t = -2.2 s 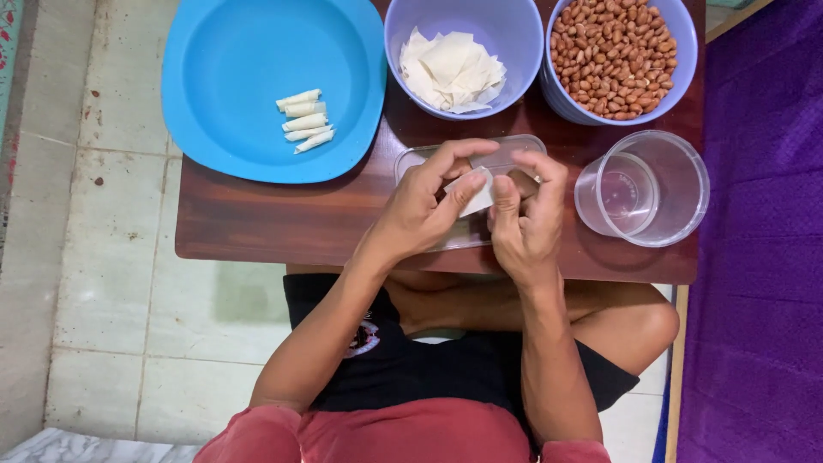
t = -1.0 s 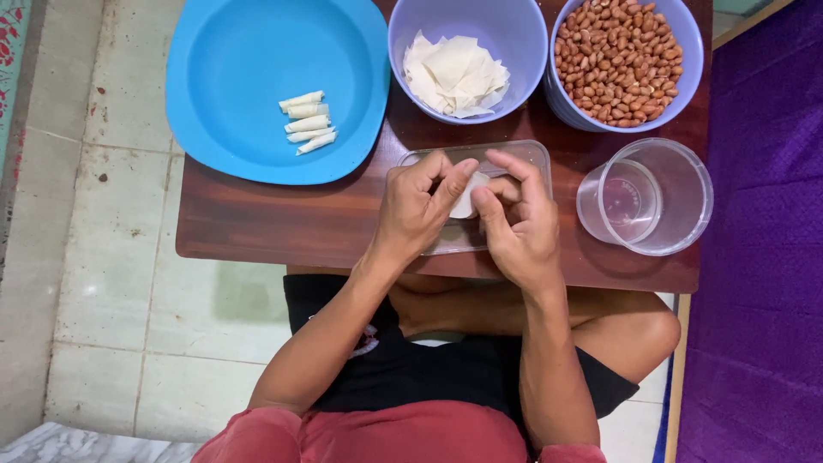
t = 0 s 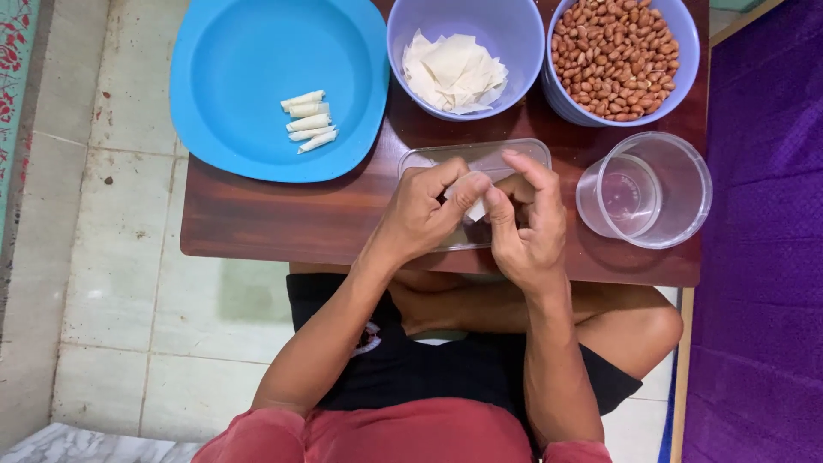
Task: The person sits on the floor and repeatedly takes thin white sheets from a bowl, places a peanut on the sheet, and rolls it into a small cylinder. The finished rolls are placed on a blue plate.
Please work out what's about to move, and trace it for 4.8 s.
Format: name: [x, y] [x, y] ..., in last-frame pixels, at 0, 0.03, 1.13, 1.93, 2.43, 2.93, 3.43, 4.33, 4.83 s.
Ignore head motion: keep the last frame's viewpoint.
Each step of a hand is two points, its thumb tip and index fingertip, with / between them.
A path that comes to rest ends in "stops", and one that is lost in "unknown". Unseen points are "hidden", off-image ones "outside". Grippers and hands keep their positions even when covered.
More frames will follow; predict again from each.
thin white wrapper sheet: [472, 202] [472, 201] [478, 195] [480, 188] [471, 209] [474, 192] [474, 171] [468, 196] [479, 177]
left hand: [483, 177]/[461, 204] [485, 179]/[464, 201] [479, 169]/[462, 200] [486, 179]/[453, 210] [483, 181]/[451, 212] [439, 150]/[468, 162] [472, 184]/[466, 147] [476, 178]/[475, 179] [477, 168]/[478, 165]
right hand: [493, 188]/[508, 149] [494, 188]/[508, 148] [495, 191]/[511, 150] [491, 194]/[508, 145] [493, 186]/[486, 173] [488, 192]/[484, 181] [489, 188]/[505, 153] [483, 182]/[485, 182] [504, 175]/[504, 159]

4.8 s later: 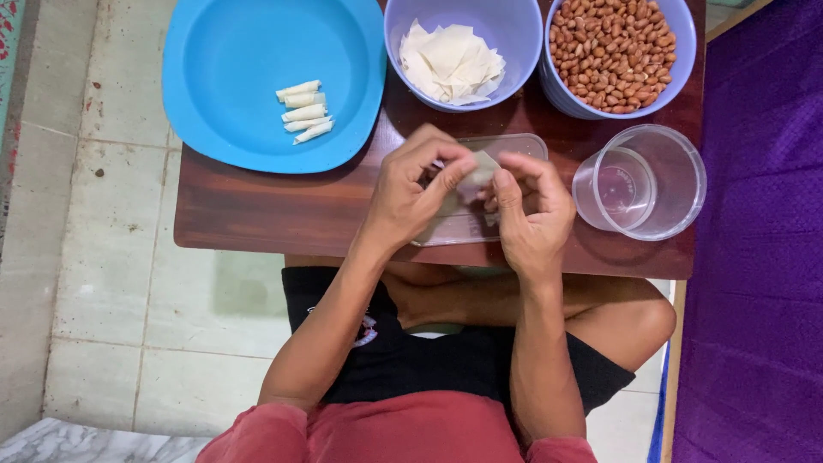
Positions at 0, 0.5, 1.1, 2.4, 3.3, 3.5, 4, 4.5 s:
thin white wrapper sheet: [477, 174] [474, 127] [408, 140] [468, 191] [468, 180] [465, 188] [465, 192] [460, 198]
left hand: [474, 164]/[476, 161] [465, 128]/[464, 124] [397, 142]/[400, 144] [462, 181]/[470, 164] [459, 177]/[462, 174] [469, 184]/[470, 180] [458, 181]/[472, 182] [464, 179]/[466, 180]
right hand: [501, 172]/[501, 156] [536, 142]/[581, 95] [466, 192]/[461, 166] [481, 181]/[480, 176] [485, 175]/[484, 171] [482, 180]/[477, 178] [486, 177]/[472, 179] [475, 183]/[468, 195]

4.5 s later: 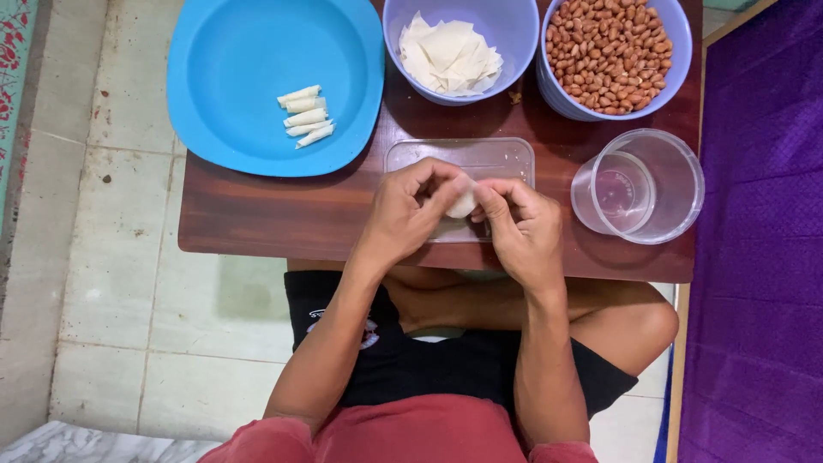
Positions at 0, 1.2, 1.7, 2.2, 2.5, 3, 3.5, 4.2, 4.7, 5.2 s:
thin white wrapper sheet: [463, 201] [477, 190] [478, 196] [481, 216] [478, 216] [478, 223] [478, 217] [481, 201] [477, 201] [474, 176]
left hand: [466, 182]/[469, 183] [468, 180]/[473, 169] [472, 187]/[474, 181] [480, 212]/[480, 198] [440, 275]/[471, 192] [431, 255]/[472, 196] [456, 285]/[472, 183] [472, 196]/[471, 193] [471, 191]/[478, 185] [461, 181]/[467, 142]
right hand: [478, 186]/[471, 197] [486, 189]/[500, 155] [480, 196]/[479, 188] [483, 203]/[482, 201] [486, 218]/[483, 211] [486, 220]/[482, 217] [487, 213]/[486, 211] [483, 196]/[485, 195] [483, 197]/[480, 193] [485, 180]/[489, 160]

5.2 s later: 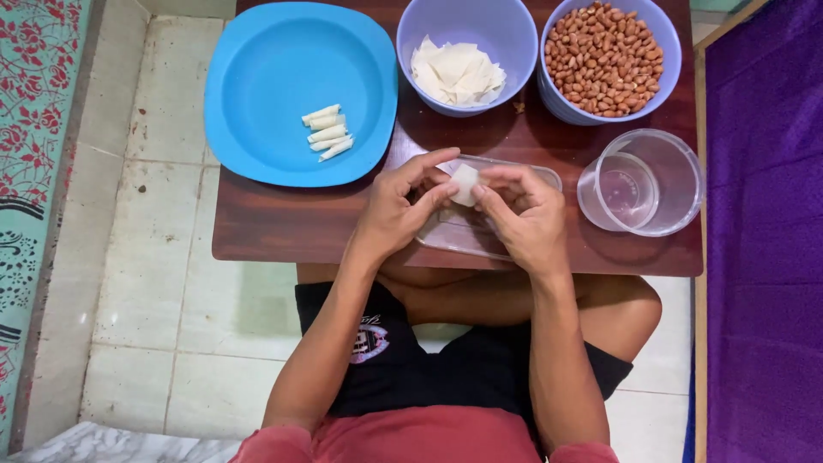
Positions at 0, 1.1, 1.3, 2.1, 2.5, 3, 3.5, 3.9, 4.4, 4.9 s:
thin white wrapper sheet: [464, 184] [464, 201] [460, 198] [461, 207] [461, 205] [475, 211] [491, 217] [491, 217] [467, 201] [466, 200]
left hand: [455, 191]/[459, 154] [451, 192]/[455, 165] [450, 192]/[455, 164] [449, 197]/[463, 173] [445, 200]/[459, 184] [509, 167]/[530, 149] [538, 113]/[571, 56] [509, 162]/[522, 143] [457, 226]/[457, 219] [458, 222]/[457, 216]
right hand: [478, 189]/[482, 171] [473, 202]/[482, 180] [481, 193]/[485, 169] [485, 208]/[476, 191] [477, 204]/[471, 197] [582, 157]/[570, 145] [575, 103]/[565, 92] [565, 126]/[559, 114] [470, 224]/[466, 219] [469, 220]/[462, 214]

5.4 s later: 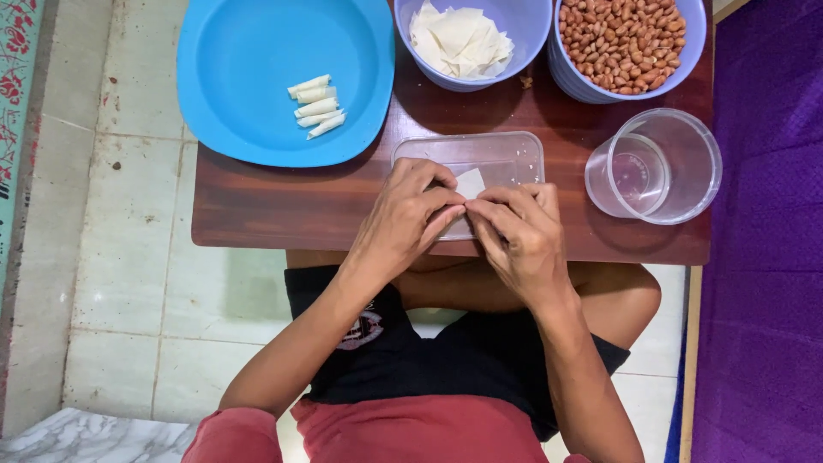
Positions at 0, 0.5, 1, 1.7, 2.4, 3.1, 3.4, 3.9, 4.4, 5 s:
thin white wrapper sheet: [469, 186] [469, 185] [469, 186] [470, 186] [470, 182] [472, 181] [472, 181] [469, 183] [484, 217] [496, 225]
left hand: [461, 208]/[459, 205] [463, 208]/[462, 204] [464, 208]/[465, 193] [466, 203]/[464, 202] [466, 199]/[463, 198] [467, 194]/[462, 191] [463, 195]/[459, 191] [461, 195]/[460, 189] [483, 225]/[483, 213] [490, 232]/[489, 227]
right hand: [473, 205]/[465, 204] [472, 204]/[469, 198] [473, 205]/[473, 191] [472, 204]/[469, 203] [471, 198]/[473, 195] [474, 191]/[474, 192] [472, 192]/[472, 192] [470, 191]/[472, 192] [489, 216]/[493, 208] [498, 220]/[487, 215]

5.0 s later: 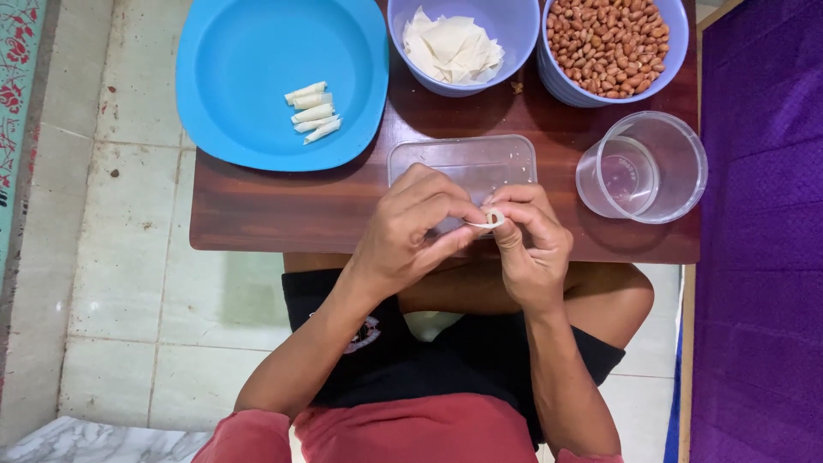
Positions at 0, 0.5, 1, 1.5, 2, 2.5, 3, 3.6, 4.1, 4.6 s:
thin white wrapper sheet: [490, 220] [495, 219] [484, 216] [481, 223] [487, 204] [502, 188] [574, 181] [575, 191] [566, 194] [563, 199]
left hand: [484, 227]/[483, 222] [484, 220]/[485, 218] [489, 221]/[468, 206] [495, 250]/[481, 204] [486, 214]/[500, 193] [508, 201]/[504, 188] [566, 189]/[561, 130] [572, 199]/[560, 143] [561, 200]/[544, 146] [555, 206]/[542, 145]
right hand: [491, 216]/[481, 213] [492, 213]/[480, 215] [490, 219]/[479, 207] [483, 226]/[463, 219] [490, 206]/[474, 220] [521, 211]/[518, 196] [655, 181]/[628, 187] [669, 230]/[591, 192] [617, 231]/[576, 195] [586, 217]/[591, 198]

